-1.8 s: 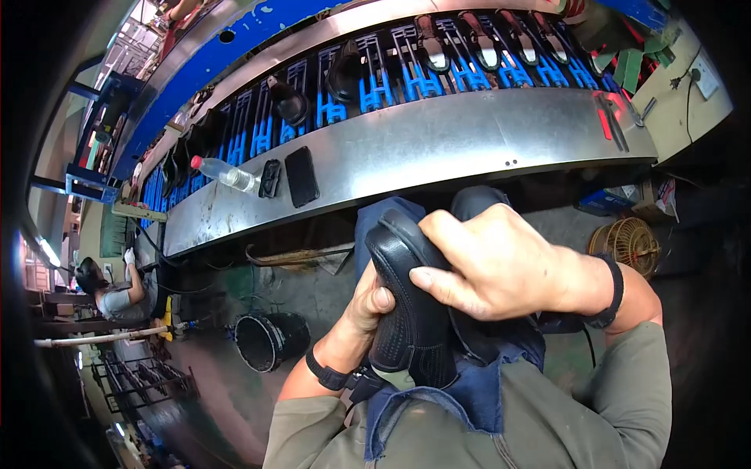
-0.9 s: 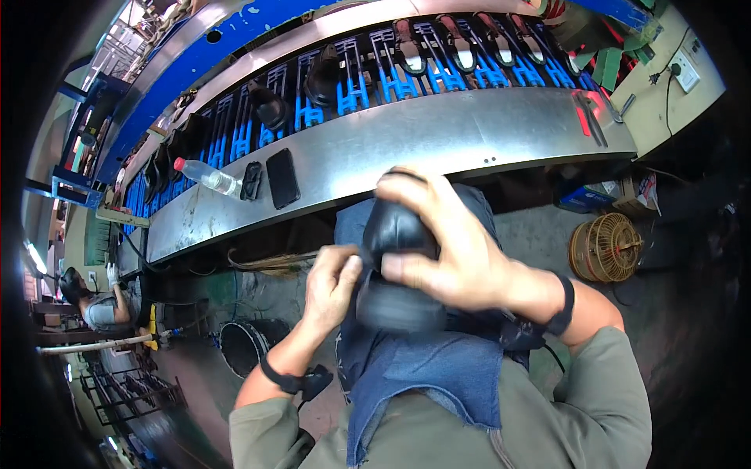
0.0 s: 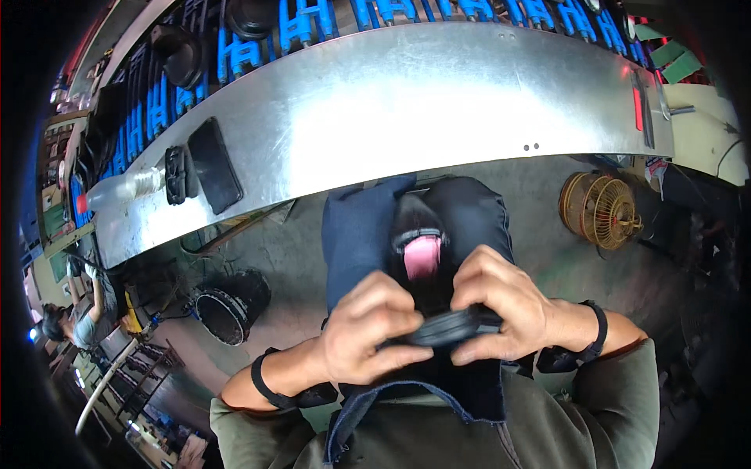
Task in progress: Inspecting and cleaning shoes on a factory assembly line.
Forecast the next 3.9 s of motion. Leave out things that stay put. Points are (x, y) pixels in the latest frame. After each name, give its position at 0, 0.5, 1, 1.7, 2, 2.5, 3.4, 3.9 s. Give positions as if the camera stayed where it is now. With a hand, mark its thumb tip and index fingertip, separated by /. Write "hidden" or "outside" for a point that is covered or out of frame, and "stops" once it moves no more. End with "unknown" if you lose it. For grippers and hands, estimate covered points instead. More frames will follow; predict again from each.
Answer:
black shoe on green last: (422, 270) (428, 241) outside (506, 424) (504, 311) outside (284, 15) (262, 43)
black shoe on green last: hidden hidden hidden hidden hidden (663, 140) (619, 150) outside
left hand: (422, 352)/(420, 325) (421, 251)/(409, 225) outside/(346, 419) (435, 345)/(415, 305) (476, 314)/(470, 262) outside unknown
right hand: (453, 350)/(456, 308) (437, 250)/(466, 202) (571, 423)/(563, 337) (580, 356)/(564, 317) (560, 243)/(525, 234) outside (517, 137)/(546, 105) (578, 306)/(571, 254)

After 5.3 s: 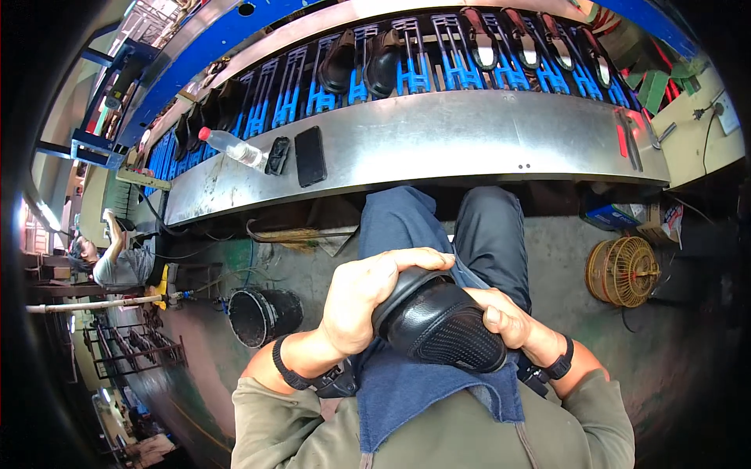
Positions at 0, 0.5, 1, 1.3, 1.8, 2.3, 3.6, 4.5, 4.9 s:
black shoe on green last: (444, 326) (456, 327) (459, 314) (480, 306) (529, 296) (439, 263) (422, 319) (428, 268) (425, 238)
black rubber sole: (401, 293) (408, 305) (409, 307) (419, 282) (470, 253) (424, 181) (424, 279) (435, 276) (440, 259)
left hand: (386, 276)/(438, 262) (397, 292)/(445, 276) (432, 358)/(432, 274) (462, 325)/(425, 239) (465, 304)/(472, 225) (444, 263)/(414, 205) (380, 281)/(435, 239) (384, 236)/(399, 219) (422, 181)/(435, 187)
right hand: (486, 313)/(443, 311) (487, 318)/(449, 317) (483, 312)/(446, 313) (501, 293)/(455, 302) (536, 267)/(480, 259) (476, 275)/(455, 251) (435, 300)/(422, 251) (427, 226)/(423, 197) (446, 184)/(436, 188)

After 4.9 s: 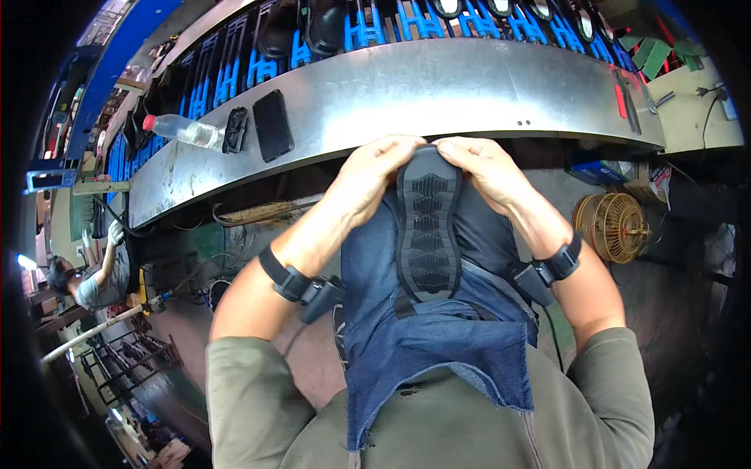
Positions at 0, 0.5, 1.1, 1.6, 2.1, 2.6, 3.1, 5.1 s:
black shoe on green last: (428, 223) (433, 199) (441, 177) (423, 226) (400, 260) (440, 231) (454, 188) hidden
black shoe on green last: (448, 6) (448, 6) (448, 6) (448, 6) (448, 6) (448, 6) (448, 6) (579, 106)
black rubber sole: (428, 225) (437, 230) (442, 181) (432, 257) (390, 169) (431, 169) (441, 160) hidden
left hand: (410, 145)/(425, 150) (434, 279)/(446, 255) (424, 178)/(420, 158) (436, 214)/(441, 155) (425, 257)/(363, 176) (449, 211)/(406, 151) (389, 192)/(401, 188) (457, 216)/(448, 193)
right hand: (441, 147)/(426, 152) (472, 275)/(474, 256) (445, 180)/(460, 153) (473, 194)/(433, 183) (424, 247)/(435, 131) (442, 193)/(437, 139) (563, 211)/(541, 173) (576, 122)/(589, 89)

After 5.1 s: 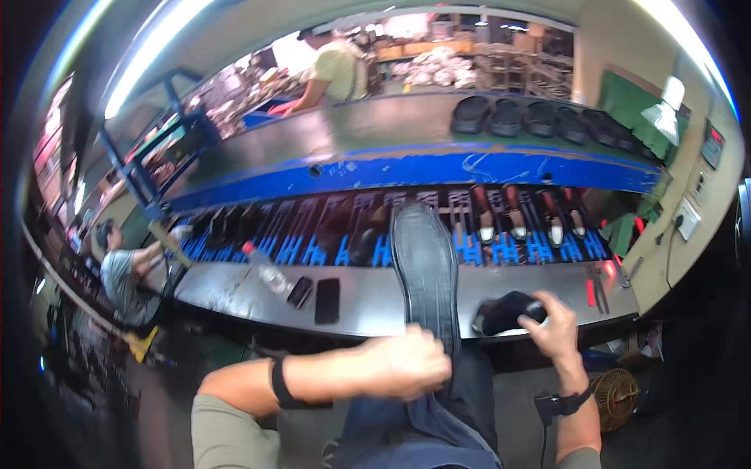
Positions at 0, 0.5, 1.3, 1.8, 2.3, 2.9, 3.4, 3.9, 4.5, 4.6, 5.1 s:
black shoe on green last: (508, 314) (401, 442) (376, 426) (403, 423) (405, 421) (426, 415) (444, 398) (372, 374) (349, 409) (351, 409) (366, 421)
black rubber sole: (425, 281) (381, 396) (363, 395) (389, 405) (394, 413) (409, 404) (440, 381) (386, 326) (376, 401) (378, 402) (386, 406)
left hand: (427, 376)/(424, 362) (384, 347)/(374, 333) (340, 362)/(390, 366) (366, 397)/(415, 390) (371, 410)/(418, 396) (422, 438)/(402, 383) (432, 407)/(440, 365) (406, 374)/(377, 334) (352, 406)/(365, 359) (370, 394)/(349, 345) (375, 388)/(371, 355)
right hand: (525, 323)/(537, 298) (469, 384)/(458, 376) (431, 427)/(403, 412) (443, 432)/(415, 421) (444, 432)/(416, 422) (452, 427)/(425, 419) (482, 396)/(434, 395) (416, 384)/(417, 363) (374, 409)/(375, 363) (379, 406)/(374, 365) (384, 417)/(388, 374)

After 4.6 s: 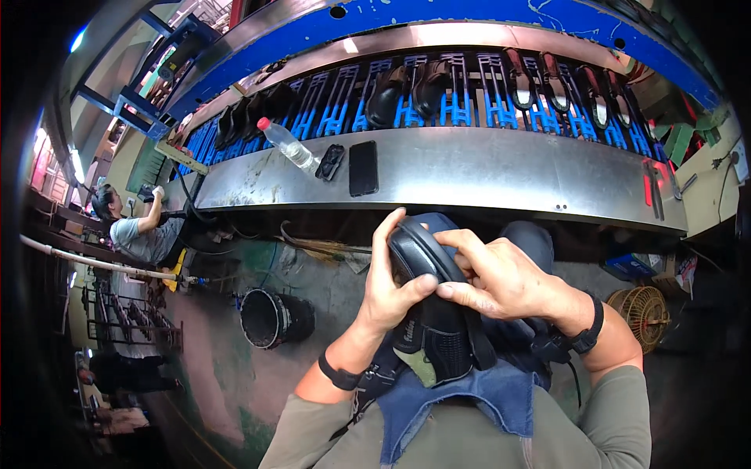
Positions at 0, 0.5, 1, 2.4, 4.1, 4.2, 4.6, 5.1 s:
black shoe on green last: (429, 303) (439, 320) (467, 275) (495, 224) (491, 286) (541, 305) (535, 239) (454, 109)
black shoe on green last: (520, 80) (520, 80) (520, 80) (520, 80) (520, 80) (520, 80) (520, 80) (554, 108)
black rubber sole: (455, 287) (455, 293) hidden (498, 237) (502, 259) (545, 277) hidden hidden
left hand: (435, 277)/(400, 211) (436, 268)/(425, 225) (443, 217)/(464, 219) (495, 248)/(487, 233) (439, 255)/(472, 261) (483, 333)/(485, 292) (523, 275)/(524, 232) (470, 105)/(450, 87)
right hand: (447, 293)/(439, 234) (446, 307)/(452, 248) (485, 339)/(453, 328) (504, 243)/(513, 224) (549, 331)/(545, 293) (598, 306)/(581, 290) (580, 212)/(555, 224) (494, 104)/(503, 95)

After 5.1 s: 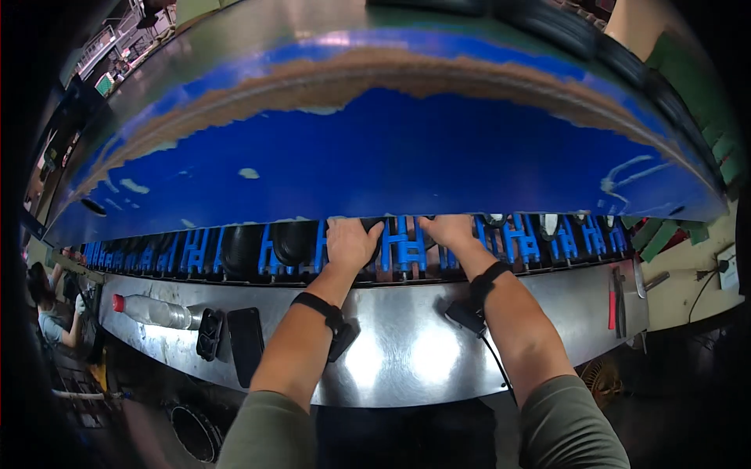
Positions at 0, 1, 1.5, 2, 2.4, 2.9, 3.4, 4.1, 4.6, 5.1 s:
black shoe on green last: (361, 240) (344, 202) stops
black shoe on green last: (465, 241) (520, 347) outside outside outside outside outside outside outside outside
right hand: (418, 221)/(431, 201) (516, 383)/(538, 357) outside outside outside outside outside outside outside outside

